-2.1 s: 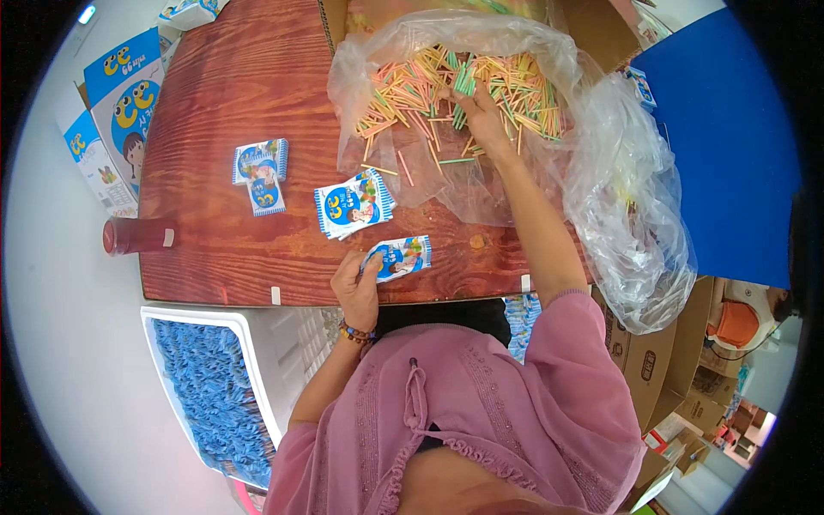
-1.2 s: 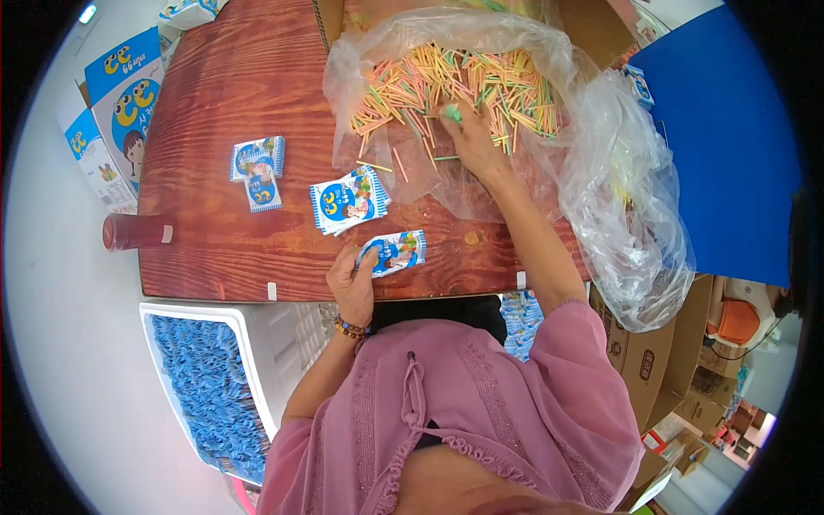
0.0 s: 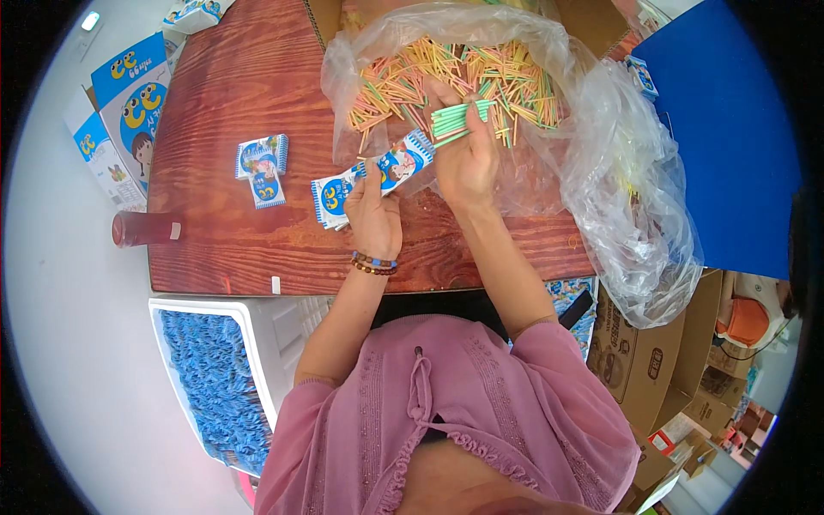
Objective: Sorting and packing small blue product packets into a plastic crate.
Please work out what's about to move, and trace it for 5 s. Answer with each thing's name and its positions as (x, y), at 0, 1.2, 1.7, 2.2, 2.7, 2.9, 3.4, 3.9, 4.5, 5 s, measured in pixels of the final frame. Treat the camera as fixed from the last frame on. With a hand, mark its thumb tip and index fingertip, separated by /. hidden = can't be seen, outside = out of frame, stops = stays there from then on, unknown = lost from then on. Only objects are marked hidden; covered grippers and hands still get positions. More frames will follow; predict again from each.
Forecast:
blue and white candy packet: (400, 162) (365, 156) (349, 166) (287, 193) (271, 192) (271, 190) (273, 190) (267, 197) stops
blue and white candy packet: (342, 196) (342, 196) (342, 196) (342, 196) (342, 196) (342, 196) (354, 193) (354, 185) (375, 176) (353, 177)
blue and white candy packet: hidden hidden hidden hidden hidden hidden hidden hidden (392, 202) (416, 195)
left hand: (368, 164)/(380, 166) (346, 166)/(359, 149) (340, 176)/(345, 158) (280, 203)/(276, 194) (282, 207)/(258, 194) (288, 206)/(253, 189) (286, 202)/(247, 185) (306, 201)/(278, 183) (355, 179)/(361, 174) (330, 182)/(335, 176)
right hand: (475, 107)/(455, 92) (458, 109)/(433, 86) (357, 151)/(350, 145) (290, 182)/(292, 179) (312, 164)/(320, 155) (375, 179)/(379, 156) (378, 173)/(382, 171) (382, 156)/(380, 159) (401, 171)/(393, 171) (429, 167)/(431, 171)

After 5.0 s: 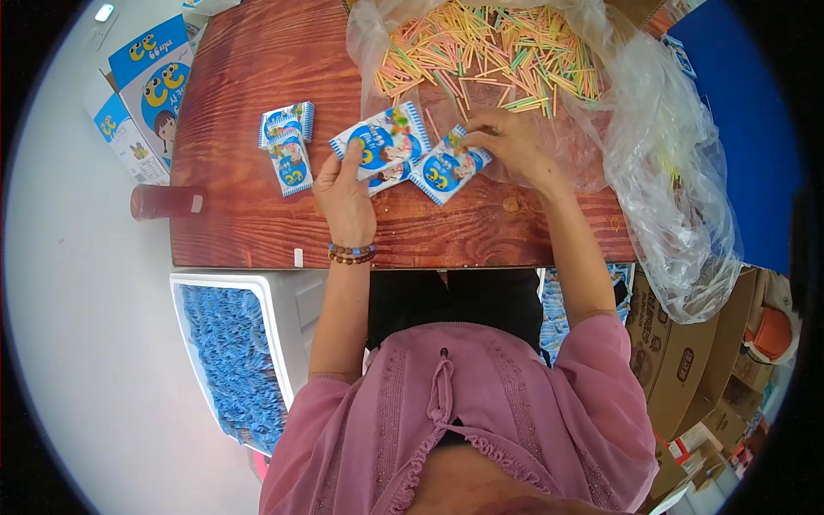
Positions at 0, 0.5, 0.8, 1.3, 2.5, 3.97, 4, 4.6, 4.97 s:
blue and white candy packet: (382, 142) (423, 163) (423, 159) (420, 161) (438, 164) (356, 233) (359, 232) stops
left hand: (358, 146)/(364, 140) (397, 159)/(400, 148) (404, 163)/(405, 154) (407, 163)/(406, 153) (406, 161)/(413, 156) (330, 237)/(342, 236) (332, 238)/(341, 237) (343, 235)/(347, 235) (341, 236)/(346, 234)
right hand: (465, 135)/(467, 139) (450, 155)/(440, 150) (451, 151)/(441, 148) (448, 151)/(444, 154) (459, 194)/(451, 185) (452, 48)/(455, 46) (443, 55)/(449, 51) (444, 52)/(446, 45) (462, 53)/(459, 47)

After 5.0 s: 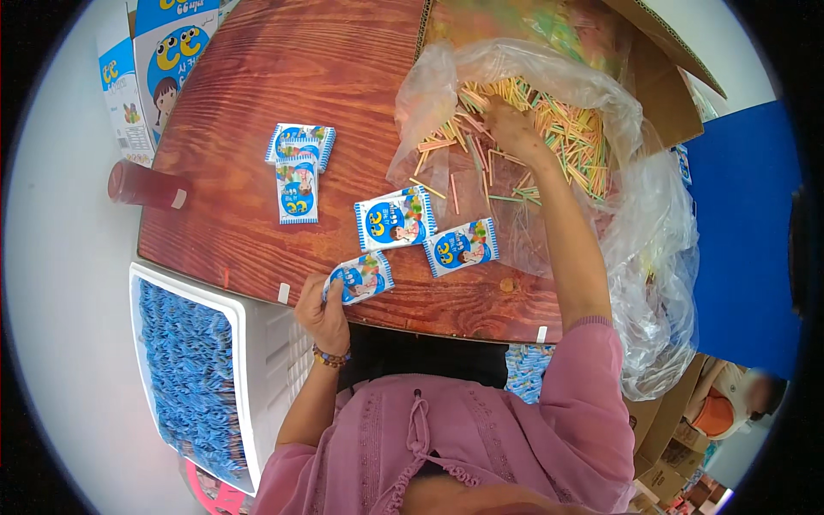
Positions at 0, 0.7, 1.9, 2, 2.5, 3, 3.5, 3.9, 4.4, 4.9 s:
blue and white candy packet: (360, 278) (359, 277) (350, 270) (347, 270) (459, 227) (463, 225) (464, 226) (433, 206) (389, 216) (300, 194)
bunch of pink candy sticks: hidden hidden (510, 145) (504, 152) (543, 197) (526, 227) hidden hidden hidden hidden
left hand: (336, 281)/(340, 280) (336, 278)/(340, 279) (326, 272)/(331, 270) (321, 270)/(329, 267) (417, 216)/(431, 214) (428, 216)/(437, 210) (421, 214)/(435, 198) (405, 216)/(424, 196) (380, 225)/(384, 206) (301, 226)/(271, 206)
right hand: (493, 120)/(490, 111) (444, 146)/(442, 139) (501, 149)/(497, 146) (499, 153)/(499, 149) (568, 184)/(543, 157) (548, 220)/(529, 190) (517, 211)/(501, 161) (537, 192)/(513, 164) (407, 198)/(398, 192) (307, 167)/(324, 163)

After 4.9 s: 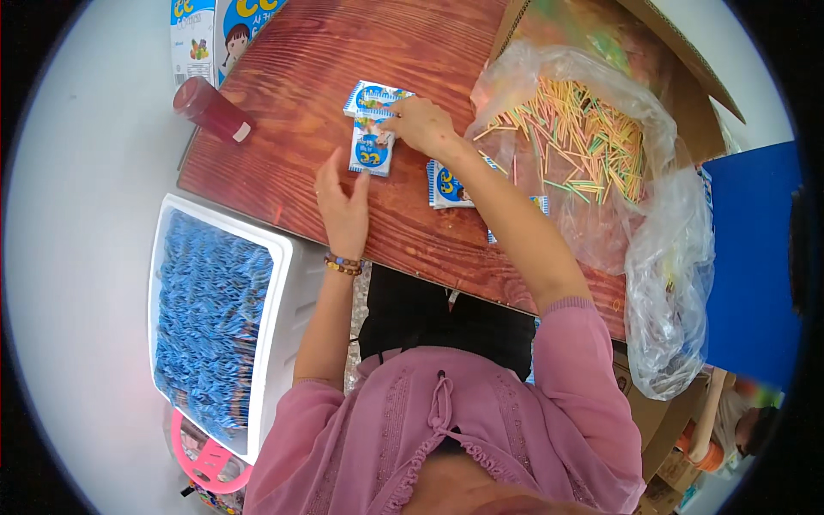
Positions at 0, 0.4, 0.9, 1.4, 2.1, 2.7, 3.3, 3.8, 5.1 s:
blue and white candy packet: (518, 214) (518, 214) (525, 209) (513, 213) (510, 214) (508, 215) (503, 215) (507, 226) (481, 261)
left hand: (367, 174)/(339, 151) (413, 186)/(397, 162) (504, 212)/(494, 187) (498, 205)/(501, 200) (489, 198)/(494, 193) (493, 210)/(493, 203) (480, 198)/(487, 193) (478, 204)/(489, 201) (458, 249)/(457, 255)
right hand: (381, 123)/(395, 124) (483, 140)/(486, 140) (544, 208)/(543, 205) (535, 216)/(527, 208) (535, 232)/(529, 223) (530, 217)/(525, 214) (547, 234)/(542, 212) (525, 243)/(518, 235) (594, 139)/(609, 144)

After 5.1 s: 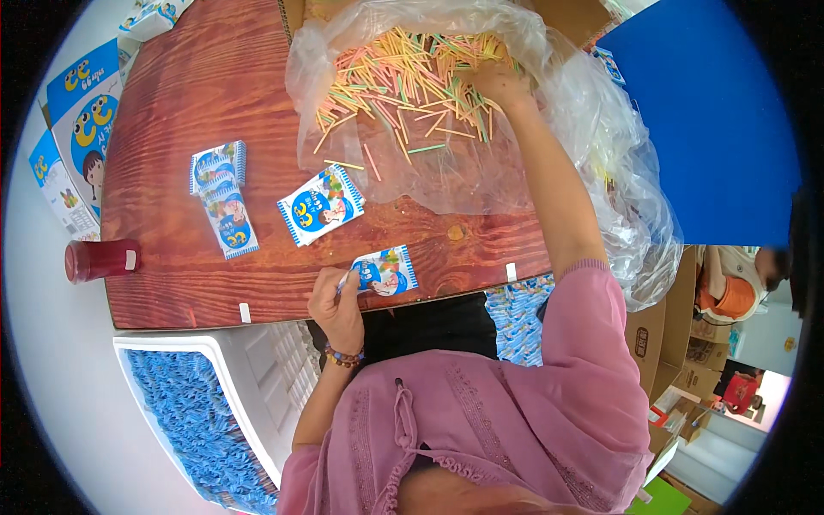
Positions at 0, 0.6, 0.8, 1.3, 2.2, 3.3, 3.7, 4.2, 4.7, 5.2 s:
blue and white candy packet: (382, 272) (381, 272) (385, 270) (385, 271) (384, 268) (351, 258) (384, 194) (381, 193) (371, 193) (361, 184)
bunch of multicolored candy sticks: hidden hidden hidden hidden (472, 91) (484, 111) (467, 159) (442, 183) (421, 182) hidden
left hand: (354, 271)/(356, 276) (355, 271)/(358, 275) (356, 270)/(359, 274) (355, 272)/(358, 276) (355, 270)/(358, 275) (323, 254)/(337, 247) (347, 196)/(360, 194) (345, 198)/(359, 190) (337, 198)/(344, 183) (336, 186)/(349, 167)
right hand: (464, 76)/(485, 72) (456, 88)/(465, 69) (451, 96)/(476, 77) (456, 104)/(467, 90) (473, 98)/(473, 97) (485, 100)/(472, 94) (491, 143)/(469, 129) (458, 169)/(441, 155) (426, 168)/(411, 164) (387, 155)/(357, 125)

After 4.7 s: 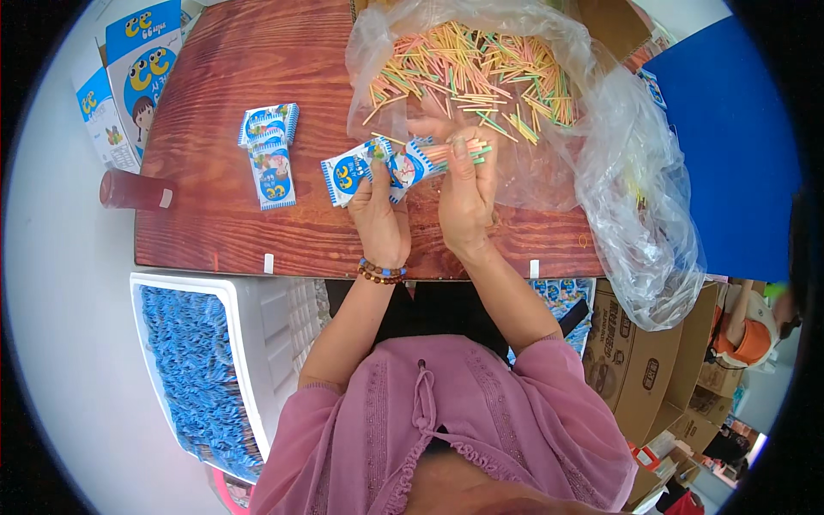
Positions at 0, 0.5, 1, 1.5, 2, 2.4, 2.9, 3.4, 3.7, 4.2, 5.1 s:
blue and white candy packet: (407, 167) (398, 153) (376, 143) (299, 177) (271, 181) stops
blue and white candy packet: (355, 171) (355, 171) (355, 171) (355, 171) (355, 171) (382, 178) (349, 171) (327, 166) (374, 190) (396, 198) (393, 200)
left hand: (374, 166)/(383, 155) (374, 155)/(389, 140) (351, 157)/(368, 135) (291, 190)/(289, 180) (286, 204)/(261, 190) (377, 172)/(352, 151) (333, 173)/(323, 183) (298, 176)/(309, 178) (338, 191)/(353, 187) (384, 207)/(385, 194) (360, 197)/(370, 189)
right hand: (459, 141)/(446, 136) (425, 122)/(402, 97) (402, 130)/(397, 99) (310, 161)/(321, 165) (300, 141)/(311, 139) (429, 157)/(430, 156) (386, 176)/(405, 138) (392, 142)/(403, 121) (399, 172)/(390, 171) (425, 186)/(421, 185) (435, 188)/(429, 185)

